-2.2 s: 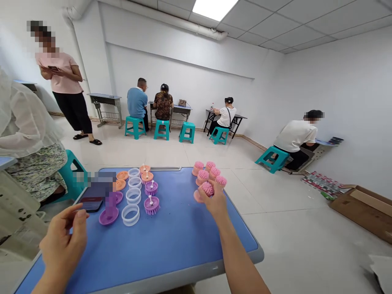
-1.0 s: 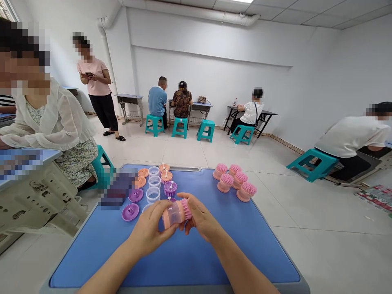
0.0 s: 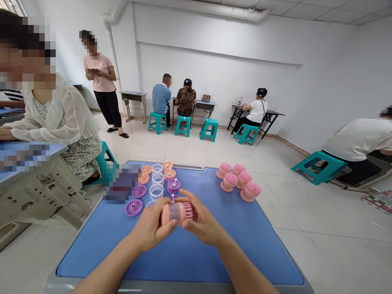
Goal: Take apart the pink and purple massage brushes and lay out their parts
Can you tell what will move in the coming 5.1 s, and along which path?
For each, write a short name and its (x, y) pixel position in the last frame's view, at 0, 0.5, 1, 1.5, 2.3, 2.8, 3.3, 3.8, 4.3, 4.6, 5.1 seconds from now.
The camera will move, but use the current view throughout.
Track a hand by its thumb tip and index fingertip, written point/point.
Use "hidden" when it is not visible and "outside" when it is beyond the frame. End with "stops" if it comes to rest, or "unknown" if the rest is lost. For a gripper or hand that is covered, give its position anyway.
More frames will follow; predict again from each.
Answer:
pink bristled brush head: (186, 212) (185, 210) (186, 213) (186, 213) (186, 215) (187, 213) (189, 216) (188, 220) (187, 215) (179, 222) (177, 227)
clear plastic ring: (175, 213) (173, 212) (175, 213) (175, 214) (176, 215) (176, 213) (178, 216) (178, 217) (167, 204) (154, 193) (154, 193)
peach brush lid: (165, 215) (164, 213) (166, 214) (167, 215) (166, 216) (166, 215) (168, 217) (167, 217) (156, 206) (143, 195) (143, 195)
left hand: (176, 218)/(173, 209) (173, 215)/(172, 206) (175, 217)/(173, 207) (175, 219)/(174, 207) (176, 219)/(174, 207) (176, 219)/(174, 207) (177, 223)/(175, 208) (176, 221)/(175, 209) (165, 208)/(163, 198) (148, 193)/(147, 188) (150, 193)/(149, 188)
right hand: (180, 222)/(177, 193) (181, 213)/(176, 196) (183, 208)/(177, 199) (185, 205)/(176, 203) (183, 210)/(176, 207) (180, 222)/(175, 204) (180, 227)/(176, 207) (181, 230)/(173, 208) (181, 218)/(179, 207) (177, 234)/(183, 229) (173, 246)/(181, 235)

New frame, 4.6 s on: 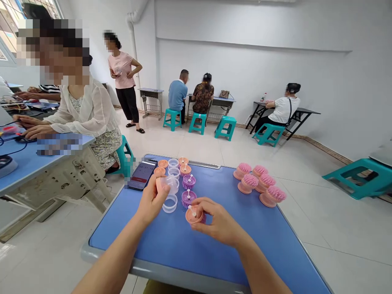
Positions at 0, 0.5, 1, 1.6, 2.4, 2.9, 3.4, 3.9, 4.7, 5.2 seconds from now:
clear plastic ring: (171, 185) (172, 185) (175, 187) (196, 206) stops
peach brush lid: (161, 185) (164, 185) (169, 188) (199, 205) (195, 205) (191, 206) stops
left hand: (167, 185)/(165, 180) (169, 184)/(167, 180) (178, 192)/(173, 181) (195, 216)/(195, 194) (196, 218)/(196, 194) (195, 218)/(193, 195) (194, 215)/(192, 197) (197, 217)/(194, 196) (192, 211)/(190, 195) (193, 214)/(191, 196)
right hand: (193, 227)/(199, 222) (188, 237)/(196, 228) (202, 206)/(209, 210) (198, 213)/(195, 192) (200, 207)/(196, 193) (197, 217)/(195, 197) (203, 209)/(196, 194) (199, 217)/(196, 196) (203, 212)/(197, 200) (203, 211)/(195, 193)

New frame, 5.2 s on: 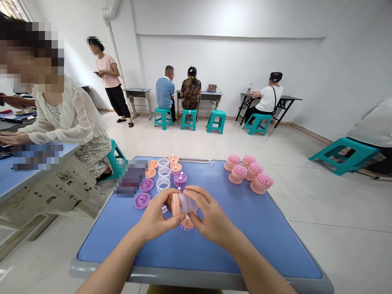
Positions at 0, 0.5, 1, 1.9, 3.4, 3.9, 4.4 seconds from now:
clear plastic ring: (187, 203) (185, 206) (185, 208) (159, 227) stops
peach brush lid: (175, 204) (174, 208) (153, 192) (144, 181) (138, 222) stops
left hand: (182, 213)/(180, 195) (180, 214)/(179, 196) (164, 195)/(158, 181) (156, 185)/(146, 174) (128, 220)/(123, 210) unknown
right hand: (193, 209)/(182, 192) (191, 208)/(181, 195) (185, 215)/(183, 194) (152, 238)/(157, 215) (202, 195)/(193, 189) (234, 181)/(226, 177) (277, 185)/(273, 181)

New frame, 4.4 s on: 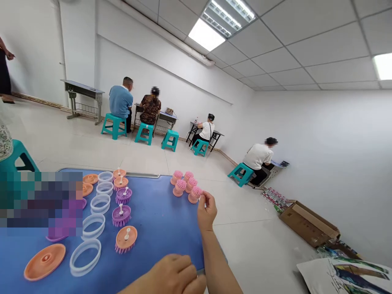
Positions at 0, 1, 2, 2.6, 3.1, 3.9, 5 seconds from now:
pink bristled brush head: (197, 192) (194, 198) (172, 201) (173, 206) (175, 208) (179, 210) hidden
clear plastic ring: (194, 196) (190, 202) (165, 206) (166, 211) (168, 212) (170, 216) (177, 217)
peach brush lid: (192, 199) (187, 206) hidden (161, 215) (163, 216) (163, 221) (171, 226)
left hand: (196, 283)/(198, 286) (178, 237)/(182, 234) (166, 209)/(166, 205) (158, 204)/(161, 218) (161, 205)/(161, 219) (162, 204)/(168, 224) (175, 227)/(176, 209)
right hand: (204, 196)/(202, 193) (187, 199)/(197, 190) (166, 200)/(169, 204) (173, 217)/(168, 197) (172, 212)/(168, 195) (178, 222)/(170, 208) unknown

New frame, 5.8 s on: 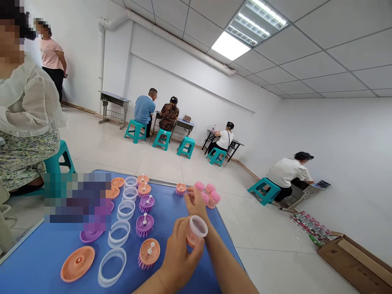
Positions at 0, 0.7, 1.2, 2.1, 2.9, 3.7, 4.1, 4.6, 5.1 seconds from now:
clear plastic ring: (197, 229) (199, 224) (196, 222) (194, 224) (174, 213) (168, 188) stops
peach brush lid: (192, 238) (192, 227) (189, 225) (188, 225) (208, 255) (196, 240) (180, 219) (187, 218) (156, 191)
left hand: (198, 238)/(199, 221) (197, 232)/(195, 216) (195, 229)/(191, 213) (192, 230)/(191, 213) (219, 267)/(215, 247) (208, 253)/(198, 227) (179, 216)/(182, 212) (190, 225)/(184, 210) (204, 252)/(207, 233)
right hand: (186, 193)/(186, 192) (199, 213)/(195, 221) (201, 221)/(192, 211) (189, 234)/(186, 214) (173, 218)/(174, 202) (166, 190)/(169, 183) (195, 220)/(190, 216) (191, 226)/(188, 232) (160, 195)/(156, 198)

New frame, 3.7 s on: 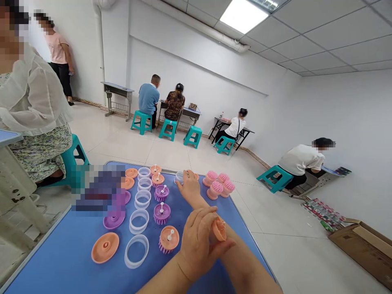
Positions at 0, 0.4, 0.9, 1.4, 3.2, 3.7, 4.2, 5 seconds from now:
peach brush lid: (219, 229) (199, 208) (205, 207) (170, 181) stops
pink massage brush: (215, 190) (215, 190) (215, 190) (215, 190) (215, 190) (216, 196) (214, 205) (214, 221)
left hand: (233, 243)/(220, 217) (198, 206)/(200, 201) (209, 214)/(202, 200) (227, 241)/(229, 222) unknown
right hand: (179, 180)/(181, 173) (213, 209)/(207, 205) (209, 215)/(205, 221) (173, 185)/(170, 187) (215, 191)/(216, 186) (210, 192)/(220, 189) (210, 198)/(211, 194) (210, 206)/(204, 210)

